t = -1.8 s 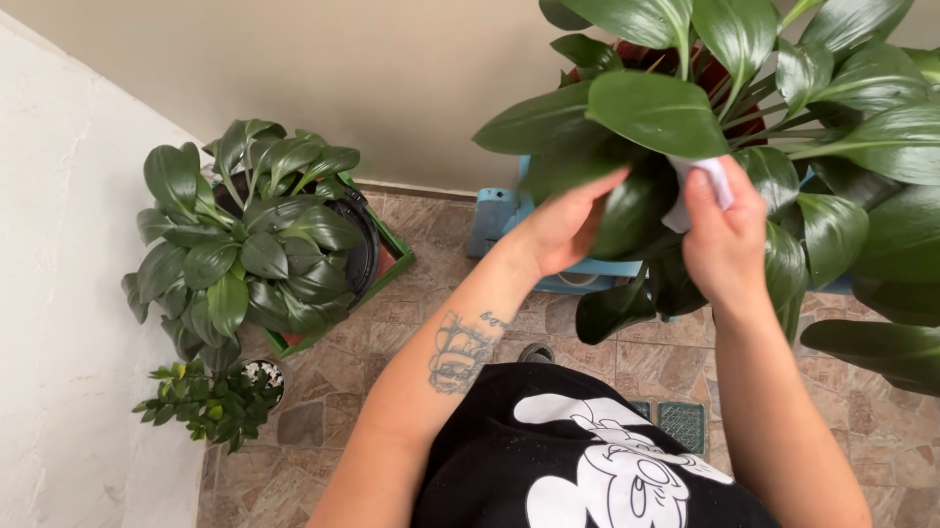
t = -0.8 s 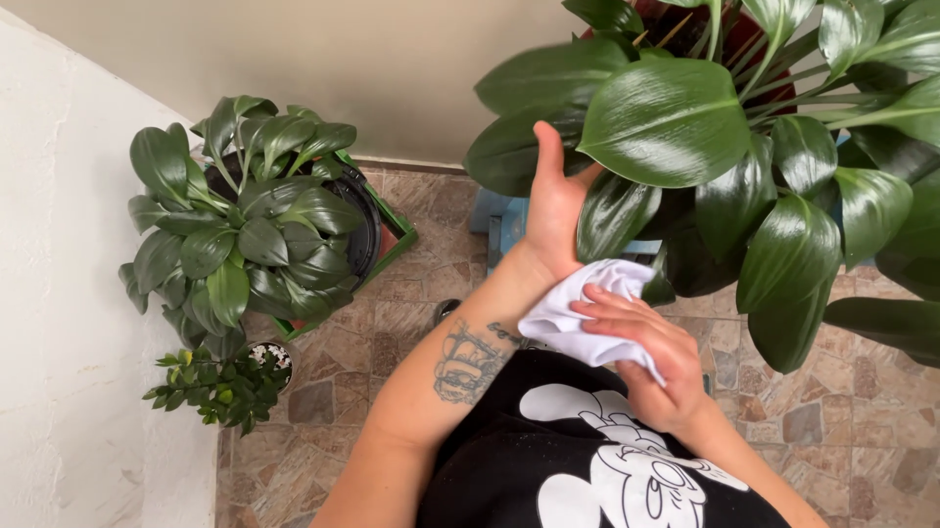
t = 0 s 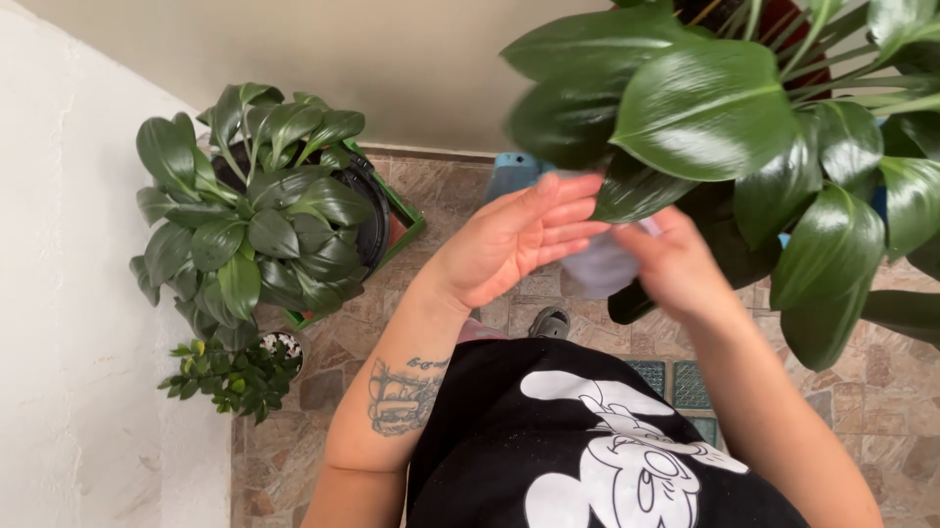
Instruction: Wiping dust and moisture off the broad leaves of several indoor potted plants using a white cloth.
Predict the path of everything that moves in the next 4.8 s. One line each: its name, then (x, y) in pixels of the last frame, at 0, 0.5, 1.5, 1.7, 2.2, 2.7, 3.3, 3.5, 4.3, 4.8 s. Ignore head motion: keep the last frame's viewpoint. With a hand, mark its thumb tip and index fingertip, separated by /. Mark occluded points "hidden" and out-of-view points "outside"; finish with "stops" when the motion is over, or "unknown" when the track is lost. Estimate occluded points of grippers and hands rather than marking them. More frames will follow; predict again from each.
white cloth: (605, 261) (695, 177) (600, 164) (578, 207) (682, 267) (697, 208) (630, 298) (643, 334) (835, 312) outside
left hand: (535, 173)/(587, 184) (596, 122)/(604, 110) (518, 116)/(613, 117) (511, 126)/(605, 124) (518, 160)/(608, 175) (578, 173)/(669, 198) (528, 182)/(671, 202) (519, 189)/(632, 207) (571, 240)/(636, 258) (718, 253)/(772, 272)
right hand: (619, 223)/(603, 199) (745, 124)/(739, 99) (602, 182)/(596, 146) (582, 206)/(572, 179) (740, 272)/(701, 236) (711, 245)/(712, 211) (654, 327)/(641, 305) (689, 343)/(668, 322) (926, 325)/(869, 274) outside

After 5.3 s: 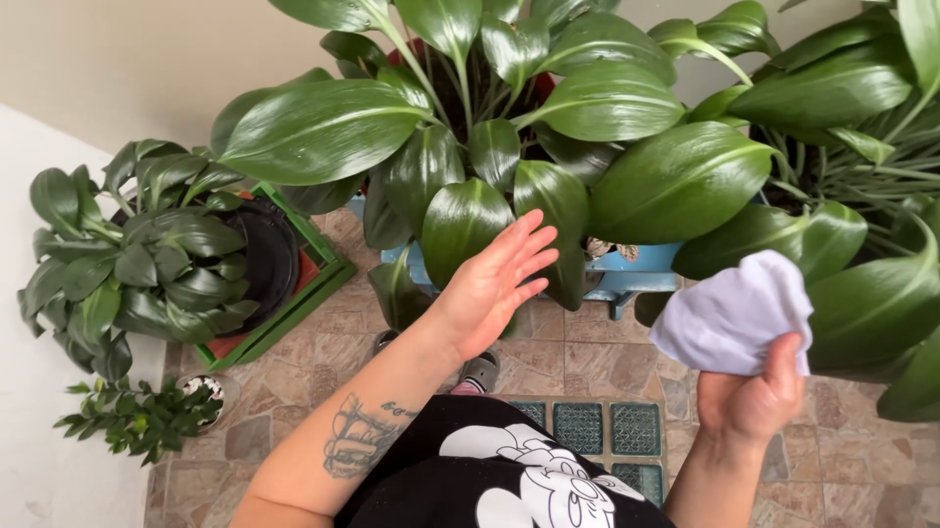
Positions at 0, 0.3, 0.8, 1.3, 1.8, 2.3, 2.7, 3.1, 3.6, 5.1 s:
white cloth: (731, 315) (661, 287) (599, 257) (561, 263) (629, 316) (574, 333) (540, 349) (432, 341) (282, 355) (228, 291)
left hand: (517, 228)/(544, 219) (554, 298)/(543, 280) (539, 240)/(563, 230) (525, 235)/(573, 230) (525, 225)/(579, 224) (541, 235)/(587, 230) (524, 312)/(539, 312) (406, 332)/(416, 333) (320, 413)/(307, 390) (230, 336)/(264, 279)
right hand: (804, 329)/(788, 276) (689, 295)/(691, 264) (600, 268)/(597, 244) (560, 302)/(548, 271) (639, 331)/(624, 302) (579, 365)/(571, 335) (574, 339)/(546, 320) (460, 339)/(456, 326) (336, 303)/(298, 328) (254, 319)/(230, 314)

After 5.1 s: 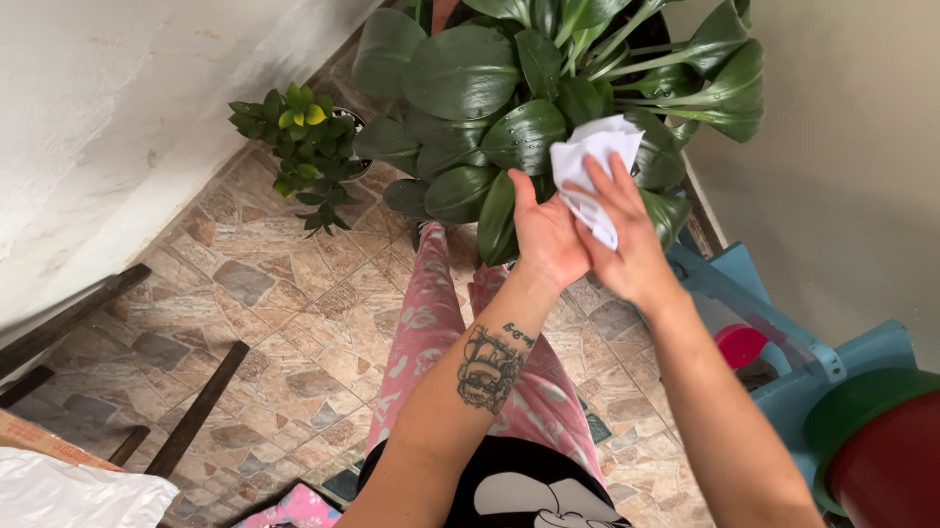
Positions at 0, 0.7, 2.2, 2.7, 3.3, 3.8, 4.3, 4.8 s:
white cloth: (593, 166) (770, 228) (622, 151) (572, 153) (592, 109) (585, 193) (588, 111) (552, 118)
left hand: (508, 173)/(598, 161) (529, 168)/(620, 163) (553, 123)/(570, 161) (494, 139)/(573, 142) (478, 114)/(569, 113) (498, 112)/(527, 131) (504, 92)/(485, 78) (513, 86)/(526, 94)
right hand: (580, 226)/(565, 189) (777, 241)/(771, 198) (633, 153)/(618, 139) (561, 204)/(572, 165) (573, 134)/(590, 113) (620, 178)/(596, 175) (636, 77)/(595, 70) (555, 85)/(527, 100)

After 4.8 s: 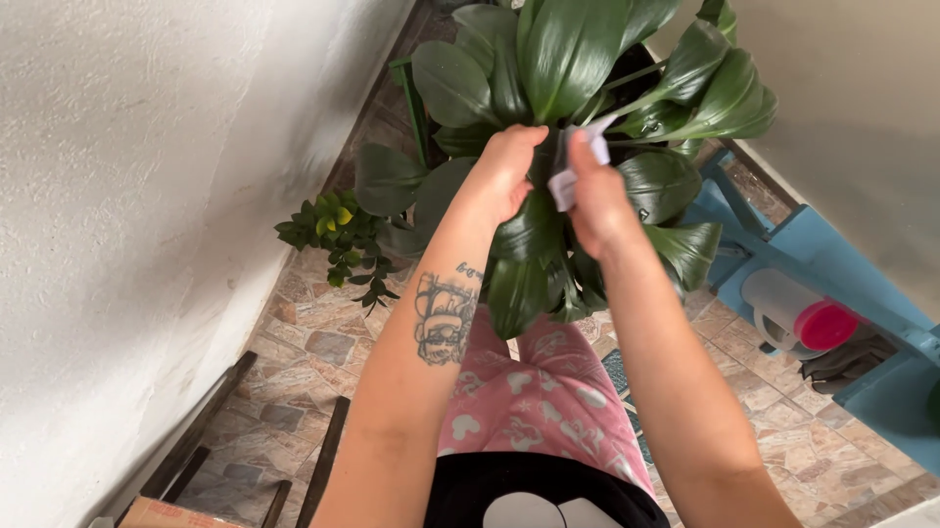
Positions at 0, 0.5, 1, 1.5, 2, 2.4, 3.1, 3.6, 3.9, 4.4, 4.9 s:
white cloth: (577, 164) (555, 164) (639, 149) (580, 193) (756, 200) (697, 171) (614, 165) (804, 181) (813, 178) (774, 192) (776, 204)
left hand: (541, 127)/(554, 133) (492, 91)/(575, 134) (502, 92)/(583, 128) (537, 80)/(599, 128) (618, 181)/(631, 185) (605, 174)/(621, 179) (572, 167)/(627, 163) (587, 157)/(617, 167) (604, 190)/(602, 184) (635, 193)/(646, 200) (634, 187)/(653, 206)
right hand: (583, 133)/(554, 140) (530, 188)/(548, 158) (627, 175)/(627, 148) (591, 210)/(581, 212) (833, 193)/(790, 161) (708, 167)/(702, 154) (604, 210)/(608, 175) (825, 190)/(806, 172) (909, 189)/(870, 133) (884, 200)/(816, 144) (877, 195)/(811, 157)

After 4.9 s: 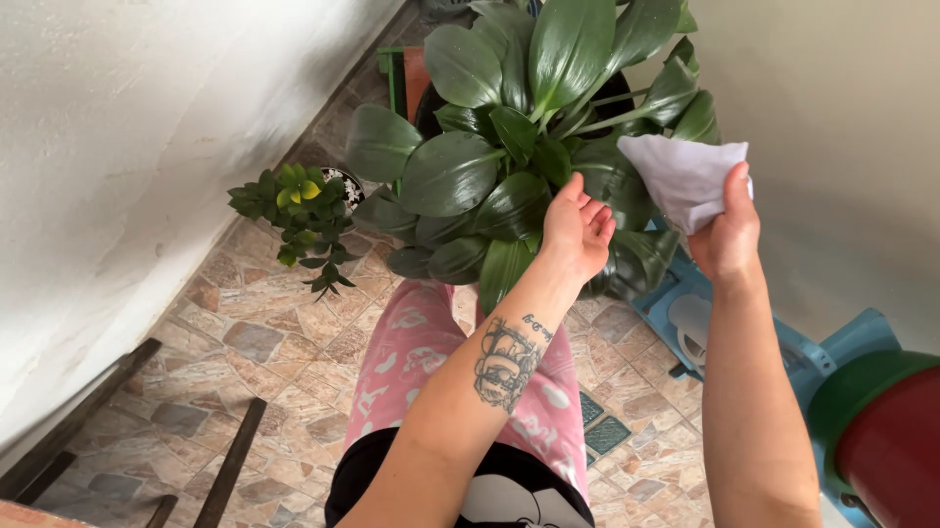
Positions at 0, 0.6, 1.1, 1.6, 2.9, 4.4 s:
white cloth: (684, 176) (563, 168) (597, 184) (575, 155) (602, 166) (461, 236)
left hand: (574, 174)/(590, 191) (533, 182)/(579, 157) (503, 174)/(582, 148) (516, 175)/(586, 153) (504, 158)/(588, 147) (389, 239)/(457, 235)
right hand: (751, 162)/(704, 140) (570, 186)/(562, 156) (604, 227)/(604, 201) (583, 188)/(589, 150) (600, 188)/(601, 159) (453, 280)/(472, 235)

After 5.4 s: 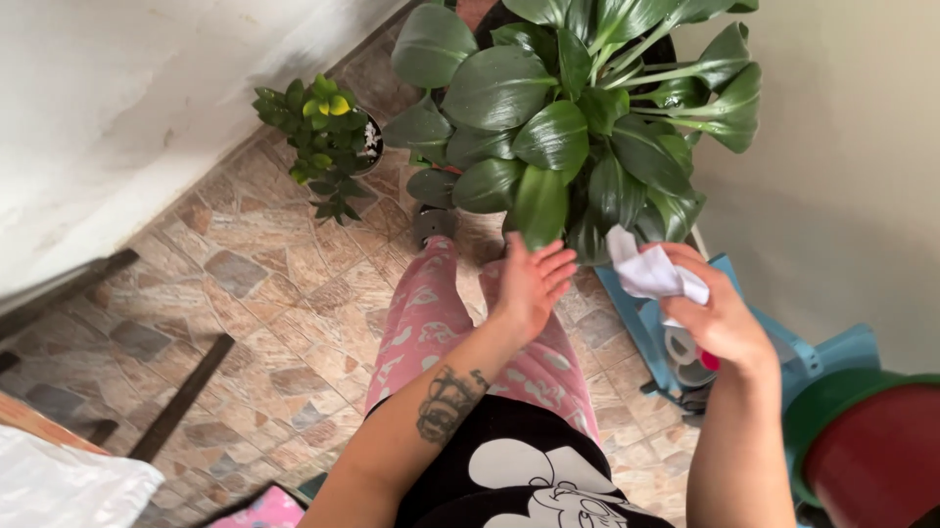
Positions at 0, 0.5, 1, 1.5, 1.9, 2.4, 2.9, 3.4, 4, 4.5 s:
white cloth: (652, 273) (683, 259) (709, 221) (588, 141) (592, 189) (654, 295) (624, 264) (593, 168) (600, 226) (617, 306)
left hand: (510, 234)/(562, 240) (669, 302)/(680, 278) (588, 227)/(564, 206) (556, 172)/(587, 156) (516, 174)/(598, 162) (521, 171)/(583, 159) (574, 240)/(577, 225) (570, 212)/(589, 208) (511, 185)/(593, 169) (522, 203)/(563, 201)
right hand: (669, 308)/(653, 255) (724, 260)/(698, 242) (745, 204)/(709, 175) (607, 163)/(583, 120) (591, 223)/(577, 186) (679, 296)/(648, 274) (643, 270)/(621, 249) (612, 185)/(586, 159) (606, 260)/(588, 225) (640, 301)/(615, 278)

